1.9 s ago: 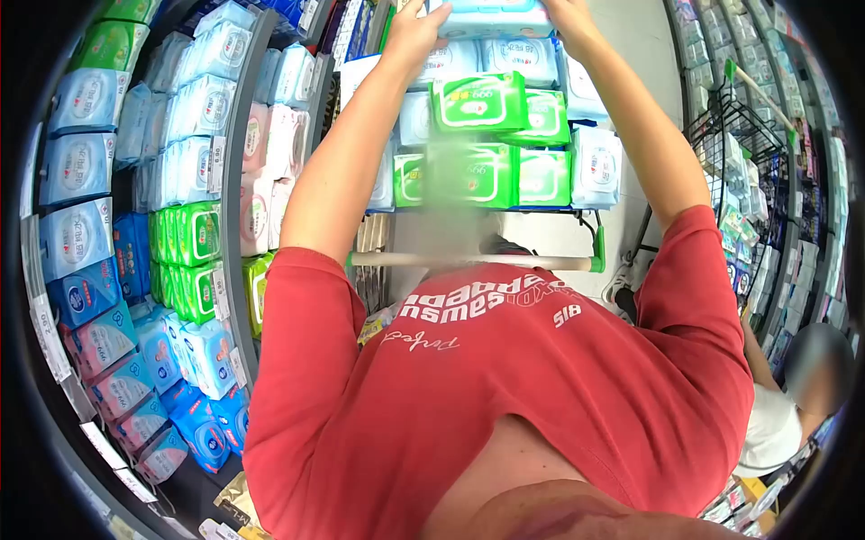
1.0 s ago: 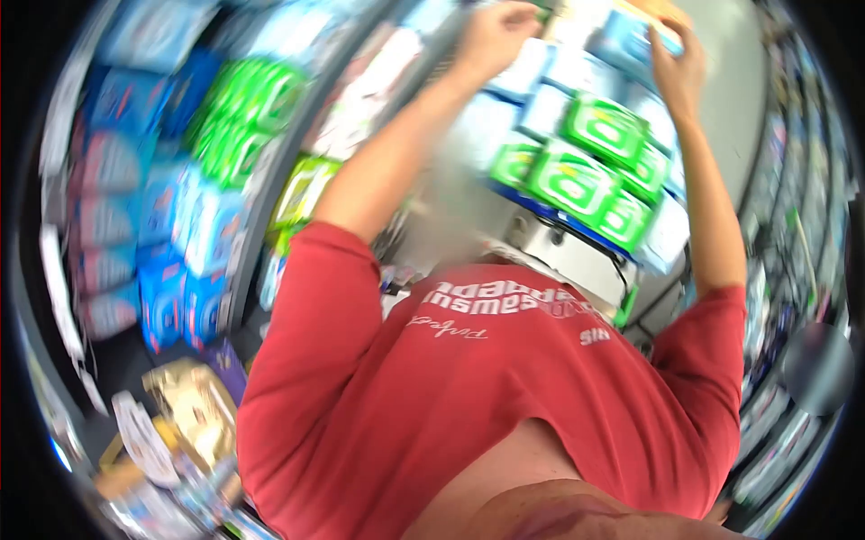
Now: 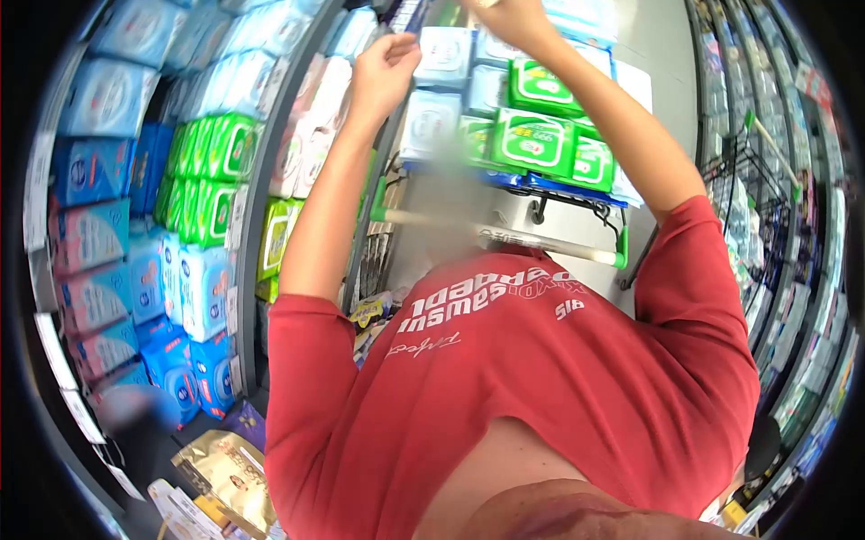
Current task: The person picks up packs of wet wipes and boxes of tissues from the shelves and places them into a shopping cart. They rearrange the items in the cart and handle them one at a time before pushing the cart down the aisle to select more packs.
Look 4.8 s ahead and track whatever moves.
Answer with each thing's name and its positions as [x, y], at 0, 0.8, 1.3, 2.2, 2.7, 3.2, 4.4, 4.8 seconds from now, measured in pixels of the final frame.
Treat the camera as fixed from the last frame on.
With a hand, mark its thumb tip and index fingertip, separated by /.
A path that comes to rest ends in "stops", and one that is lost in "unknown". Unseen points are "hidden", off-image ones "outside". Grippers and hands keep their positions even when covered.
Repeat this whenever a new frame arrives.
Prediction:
light blue baby wipes pack: [581, 16] [558, 35] [554, 47] [529, 25] stops
dark blue wet wipes pack: [169, 371] [169, 371] [169, 371] [169, 371] [169, 371] [180, 390] [295, 148] [430, 92]
left hand: [418, 53]/[411, 38] outside [527, 29]/[520, 26] [286, 145]/[259, 126] [181, 393]/[167, 414] [186, 407]/[184, 420] [271, 195]/[244, 178] [412, 124]/[414, 122]
right hand: outside outside [589, 25]/[603, 31] [303, 99]/[295, 86] [179, 349]/[151, 324] [173, 378]/[150, 353] [272, 86]/[295, 72] [396, 44]/[429, 20]

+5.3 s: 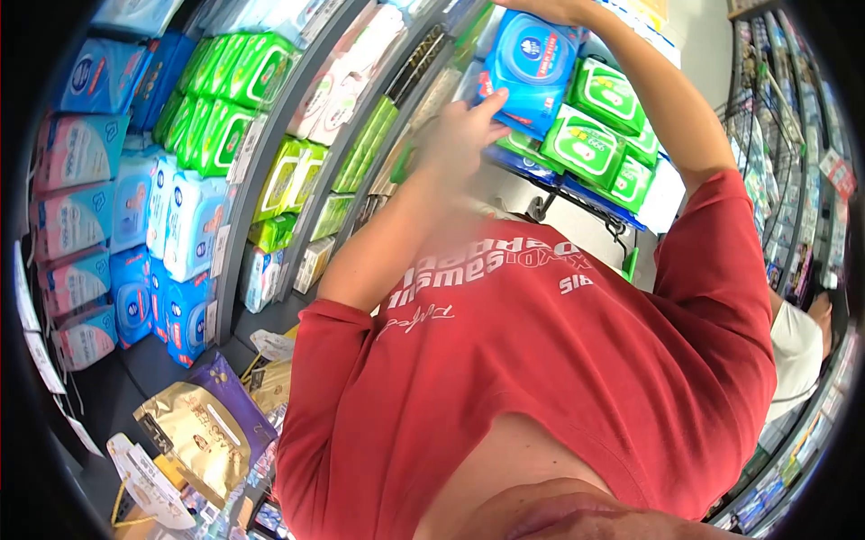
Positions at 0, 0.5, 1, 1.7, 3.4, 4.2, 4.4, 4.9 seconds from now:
light blue baby wipes pack: [132, 202] hidden hidden [139, 201] [627, 75] [691, 170] [689, 171] [679, 178]
left hand: [498, 103]/[496, 103] [438, 123]/[418, 102] [146, 312]/[134, 323] [129, 227]/[120, 225] [622, 121]/[612, 62] [684, 221]/[680, 217] [675, 218]/[665, 214] [516, 97]/[515, 67]
right hand: outside outside [167, 198]/[157, 173] [140, 185]/[153, 155] [714, 78]/[716, 47] [694, 154]/[686, 133] [695, 155]/[691, 124] [687, 88]/[690, 66]

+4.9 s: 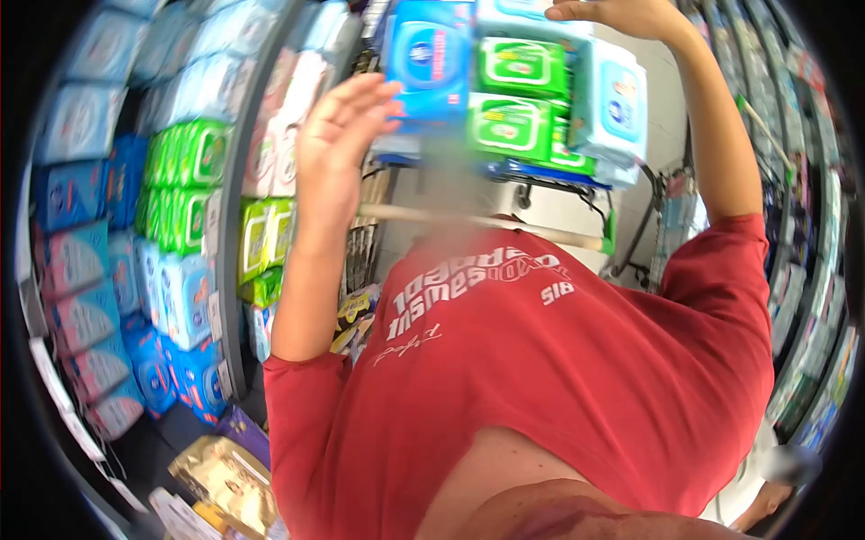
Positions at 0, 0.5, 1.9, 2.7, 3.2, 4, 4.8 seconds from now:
dark blue wet wipes pack: [149, 367] [149, 367] [148, 348] [156, 213] [253, 160] [524, 101] [507, 125]
left hand: [374, 109]/[374, 81] [153, 329]/[139, 334] [144, 376]/[141, 384] [132, 270]/[134, 261] unknown
right hand: [557, 20]/outside [196, 166]/[187, 144] [136, 340]/[138, 312] [130, 198]/[151, 177] unknown

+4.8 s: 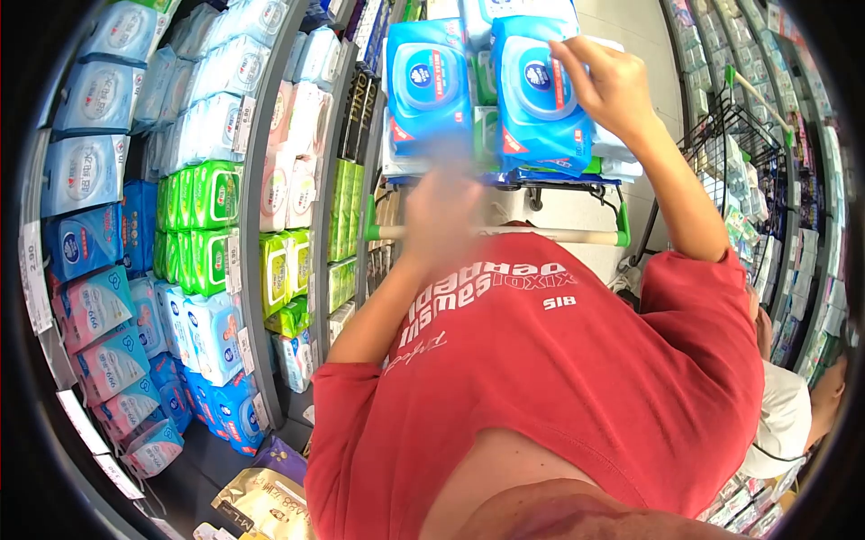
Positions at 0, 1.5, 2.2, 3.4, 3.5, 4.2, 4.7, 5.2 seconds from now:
shopping cart with green-capped handle: [500, 128] [518, 82] [508, 86] [476, 110] [475, 109] [502, 104] [516, 104] [515, 111]
left hand: [472, 194]/[464, 165] [401, 212]/[398, 221] [446, 230]/[410, 233] [478, 254]/[479, 249] [476, 257]/[477, 254] [484, 280]/[483, 293] [630, 255]/[621, 263] [608, 260]/[606, 285]
right hand: [556, 55]/[563, 59] [605, 224]/[604, 236] [595, 242]/[596, 243] [647, 230]/[647, 235] [655, 211]/[655, 217] [648, 102]/[648, 106] [645, 37]/[644, 41] [616, 34]/[615, 38]

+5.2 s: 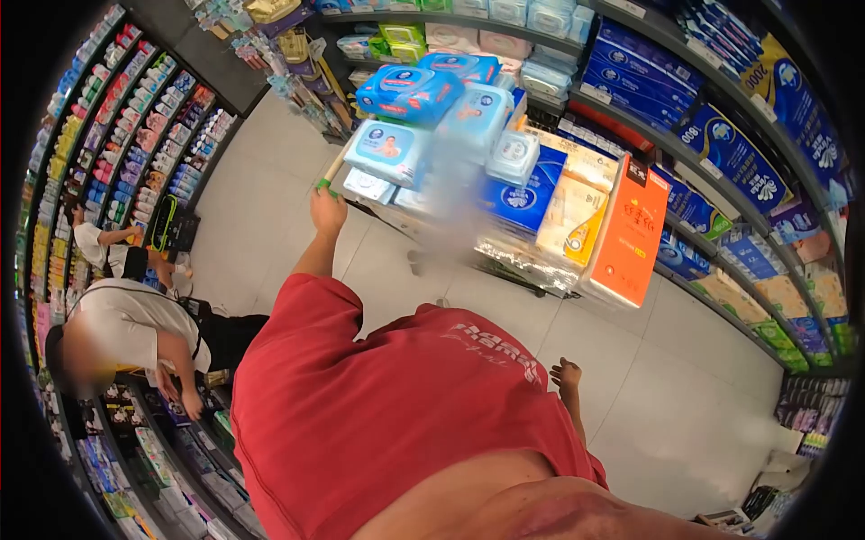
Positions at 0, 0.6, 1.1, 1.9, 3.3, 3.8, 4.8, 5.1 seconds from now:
shopping cart with green-capped handle: [480, 189] [475, 189] [475, 188] [478, 189] [466, 203] [451, 195] [477, 189] [468, 188]
left hand: [339, 195]/[324, 186] [338, 171]/[329, 182] [336, 173]/[324, 186] [322, 194]/[313, 205] [491, 257]/[496, 257] [481, 254]/[484, 253] [569, 213]/[563, 214] [565, 204]/[559, 204]
right hand: [562, 358]/[560, 361] [574, 335]/[572, 340] [643, 309]/[627, 312] [635, 261]/[617, 257] [631, 274]/[622, 288] [636, 268]/[632, 284] [613, 189]/[614, 195] [605, 199]/[606, 204]

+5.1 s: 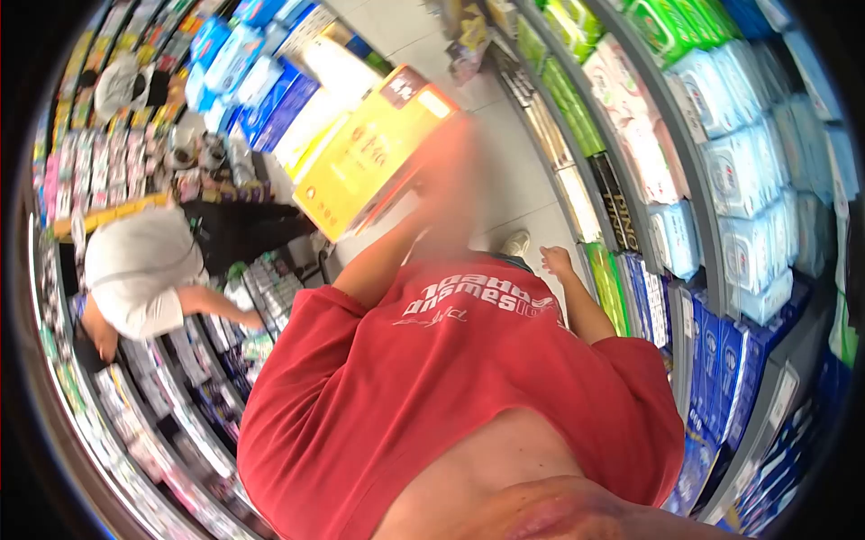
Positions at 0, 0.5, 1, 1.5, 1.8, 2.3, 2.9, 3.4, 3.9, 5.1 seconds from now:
shopping cart with green-capped handle: [324, 115] [308, 90] stops
pink and white wipes pack: [615, 74] [615, 74] [615, 79] [617, 83] [618, 80] [602, 106] [420, 71] [282, 142] [283, 152] [282, 122]
left hand: [455, 205]/[455, 200] [520, 126]/[526, 113] [594, 55]/[602, 39] [615, 47]/[613, 35] [604, 60]/[614, 40] [572, 94]/[573, 73] [385, 58]/[381, 51] [264, 129]/[267, 130] [265, 132]/[263, 135] [513, 5]/outside
right hand: [538, 246]/[541, 252] [583, 165]/[599, 172] [633, 94]/[660, 102] [632, 89]/[649, 91] [631, 92]/[660, 96] [604, 137]/[627, 145] [477, 89]/[481, 81] [299, 140]/[301, 144] [302, 164]/[309, 175] [576, 35]/[595, 42]

